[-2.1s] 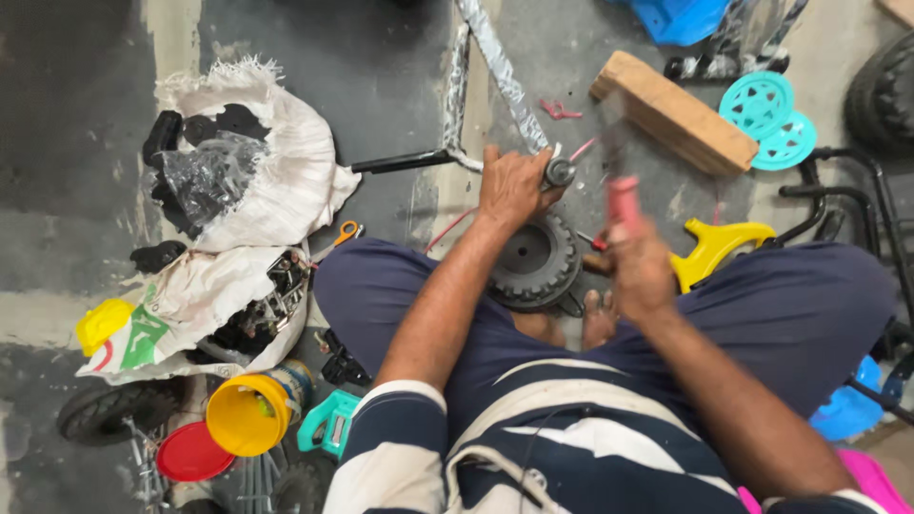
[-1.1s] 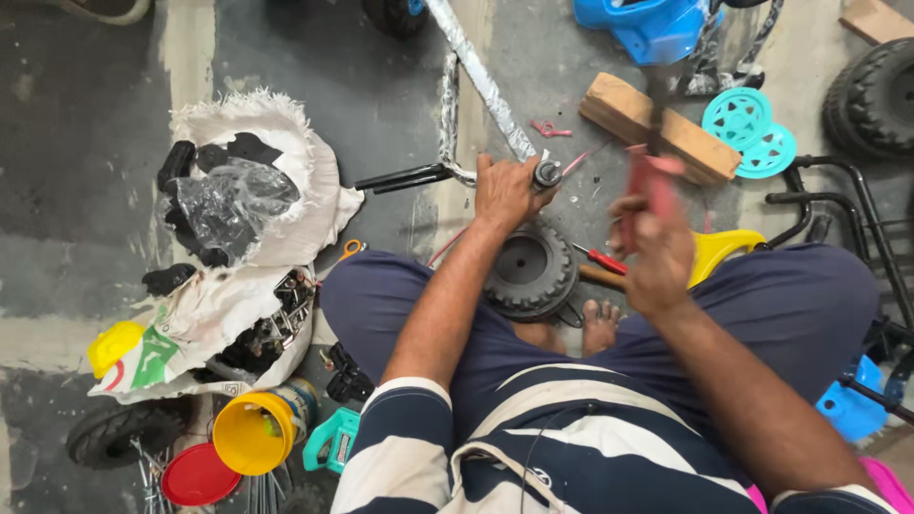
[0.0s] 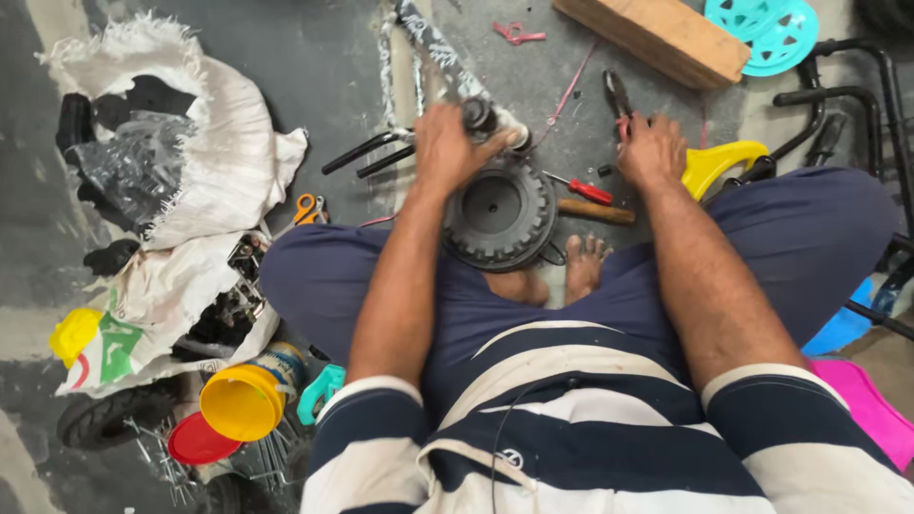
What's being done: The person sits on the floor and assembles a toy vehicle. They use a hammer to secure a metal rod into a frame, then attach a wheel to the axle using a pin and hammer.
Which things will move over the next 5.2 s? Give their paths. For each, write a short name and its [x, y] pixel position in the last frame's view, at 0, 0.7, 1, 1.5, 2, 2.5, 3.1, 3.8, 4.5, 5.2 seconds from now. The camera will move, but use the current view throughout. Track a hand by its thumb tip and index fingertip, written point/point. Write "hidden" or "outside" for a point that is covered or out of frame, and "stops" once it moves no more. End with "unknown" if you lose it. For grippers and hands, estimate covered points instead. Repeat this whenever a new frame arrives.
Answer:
black and white patterned tricycle frame: [440, 71] [434, 101] stops
red-handled pliers: [623, 117] [615, 149] stops
black toy wheel: [497, 211] [497, 211] [497, 211] [497, 211] [497, 211] [497, 211] [497, 211] [510, 194] [517, 221] [380, 260]
left hand: [510, 140]/[468, 116] [464, 204]/[440, 183] [468, 222]/[440, 202] [314, 269]/[305, 269] [256, 260]/[251, 254] [266, 257]/[252, 258] [266, 254]/[259, 259] [260, 268]/[265, 262] [422, 236]/[420, 218] [380, 290]/[366, 266]
right hand: [619, 140]/[636, 118] [650, 159]/[654, 154] [612, 150]/[625, 136] unknown

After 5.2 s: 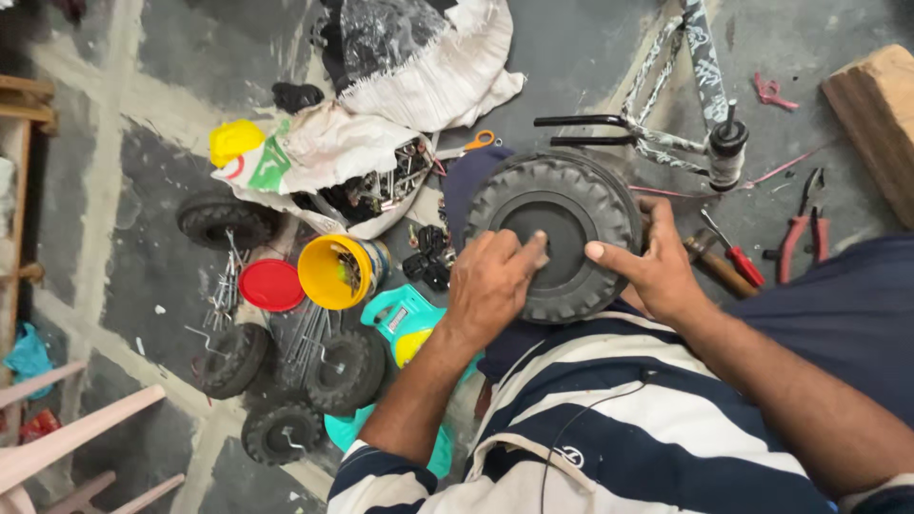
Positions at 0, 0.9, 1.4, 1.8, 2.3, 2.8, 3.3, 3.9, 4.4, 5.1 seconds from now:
red-handled pliers: [808, 224] [808, 224] [808, 224] [808, 224] [808, 224] [808, 224] [808, 224] [767, 225] [767, 234] outside
black toy wheel: [551, 237] [547, 235] [548, 236] [539, 237] [530, 230] [548, 227] [549, 243] [638, 244] [650, 245] [705, 241]
left hand: [546, 262]/[547, 235] [530, 252]/[524, 237] [538, 261]/[539, 245] [514, 255]/[460, 171] [507, 246]/[463, 179] [485, 238]/[479, 195] [504, 254]/[522, 220] [607, 235]/[613, 216] [622, 238]/[625, 222] [675, 232]/[676, 212]
right hand: [593, 249]/[622, 201] [585, 246]/[614, 198] [583, 247]/[612, 198] [564, 254]/[607, 189] [547, 250]/[599, 181] [620, 226]/[633, 165] [852, 200]/[874, 199] [753, 251]/[777, 251] [739, 244]/[747, 233] outside

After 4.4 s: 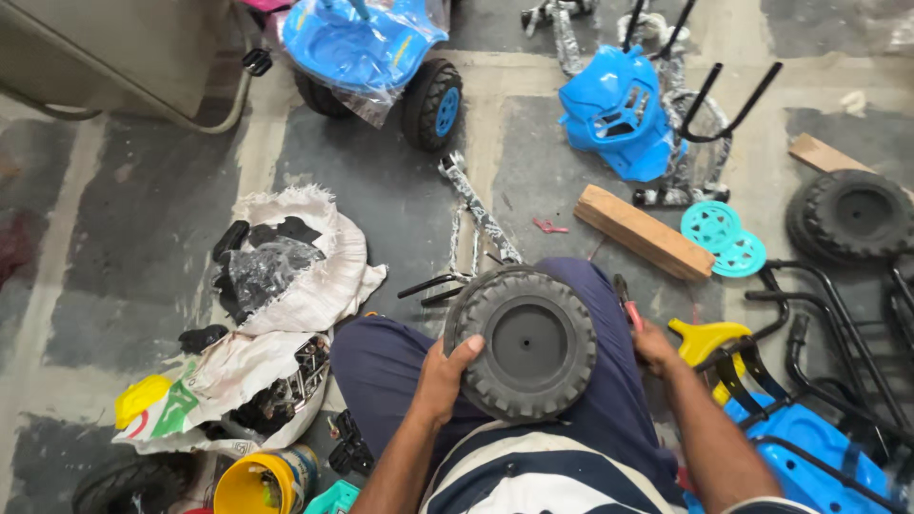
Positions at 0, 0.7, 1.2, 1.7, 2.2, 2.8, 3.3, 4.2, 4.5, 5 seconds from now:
red-handled pliers: [630, 308] [686, 338] [632, 336] [675, 375] [601, 350] [627, 350] [689, 371] [705, 366] [614, 330] [629, 337]
black toy wheel: [523, 343] [552, 328] [563, 336] [566, 338] [562, 336] [565, 333] [570, 339] [569, 331] [570, 324] [571, 333]
left hand: [475, 343]/[486, 330] [503, 327]/[515, 312] [513, 325]/[528, 321] [515, 326]/[529, 326] [513, 323]/[528, 328] [526, 333]/[530, 325] [531, 332]/[530, 323] stops
right hand: [612, 322]/[618, 311] [751, 396]/[754, 316] [682, 340]/[681, 320] [620, 355]/[616, 328] [604, 366]/[605, 335] [606, 357]/[608, 319] [597, 358]/[603, 316] [595, 359]/[606, 309] [589, 362]/[601, 309] [584, 368]/[598, 310]

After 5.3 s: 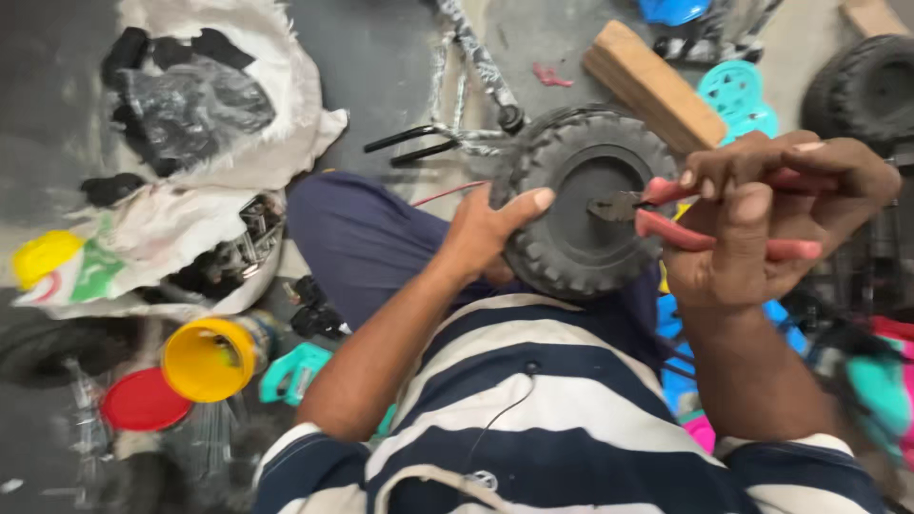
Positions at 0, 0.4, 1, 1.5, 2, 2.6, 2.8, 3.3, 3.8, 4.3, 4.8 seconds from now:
red-handled pliers: [674, 214] [657, 211] [807, 153] hidden hidden hidden hidden hidden hidden hidden hidden
black toy wheel: [588, 203] [580, 195] [520, 174] [310, 235] [307, 251] [300, 243] [305, 237] [317, 233] [324, 222] [329, 230] [454, 233]
left hand: [545, 197]/[535, 194] [540, 193]/[519, 191] [484, 210]/[463, 194] [351, 308]/[314, 276] [359, 314]/[312, 287] [295, 280]/[284, 256] [313, 252]/[304, 239] [315, 233]/[317, 229] [317, 197]/[312, 196] [271, 230]/[252, 214] [386, 247]/[388, 201]
right hand: [638, 249]/[669, 169] [634, 248]/[668, 163] [710, 169]/[767, 126] [660, 158]/[689, 123] [503, 185]/[507, 91] [384, 268]/[355, 212] [380, 268]/[352, 213] [381, 272]/[355, 215] [387, 274]/[357, 225] [393, 275]/[368, 226] [683, 96]/[688, 86]

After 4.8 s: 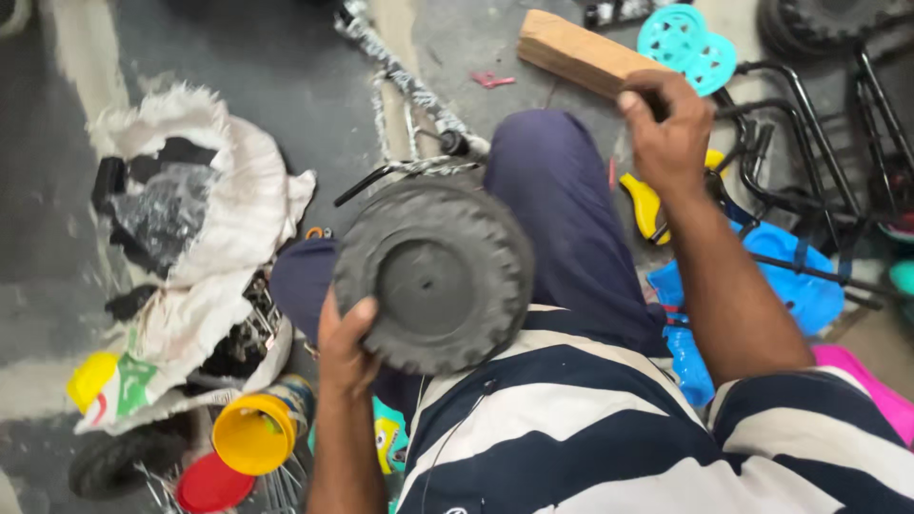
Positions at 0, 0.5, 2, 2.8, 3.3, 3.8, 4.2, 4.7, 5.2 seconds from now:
black and white patterned tricycle frame: [411, 100] [411, 100] [411, 100] [411, 100] [411, 100] [411, 100] [411, 100] [432, 94] [420, 93]
black toy wheel: [431, 278] [541, 189] [537, 209] [518, 216] [486, 229] [514, 220] [586, 131] [624, 108] [706, 79]
left hand: [366, 309]/[364, 259] [442, 197]/[459, 163] [472, 211]/[489, 167] [433, 215]/[472, 201] [399, 234]/[434, 211] [444, 181]/[477, 175] [440, 129]/[467, 118] [413, 145]/[393, 161] [495, 227]/[485, 210]
right hand: [627, 103]/[631, 92] [598, 174]/[610, 156] [653, 228]/[666, 198] [715, 159]/[728, 166] [621, 202]/[630, 199] [541, 312]/[513, 226] [614, 181]/[635, 130] [694, 127]/[665, 103] [784, 97]/[746, 60]

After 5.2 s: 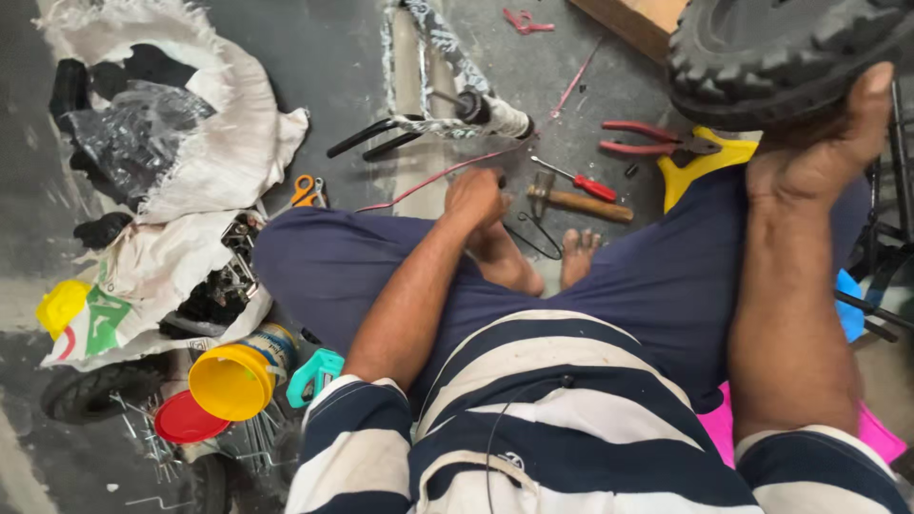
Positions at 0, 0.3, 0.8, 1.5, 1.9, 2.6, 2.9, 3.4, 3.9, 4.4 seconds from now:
black toy wheel: [785, 50] [800, 39] [821, 38] [833, 52] [805, 18] [768, 44] [758, 49] [756, 57] [748, 58] [745, 56]
left hand: [509, 197]/[500, 178] [543, 182]/[541, 181] [627, 186]/[630, 176] [628, 138]/[622, 144] [610, 133]/[607, 138] [441, 109]/[423, 82] [398, 45]/[406, 44] [411, 47]/[430, 50] [388, 40]/[403, 41] [395, 33]/[408, 41]
right hand: [885, 84]/[842, 27] [894, 73]/[857, 23] [892, 95]/[858, 58] [895, 111]/[865, 87] [885, 63]/[849, 21] [842, 74]/[817, 25] [809, 78]/[799, 45] [803, 84]/[789, 53] [798, 82]/[787, 52] [793, 82]/[784, 52]

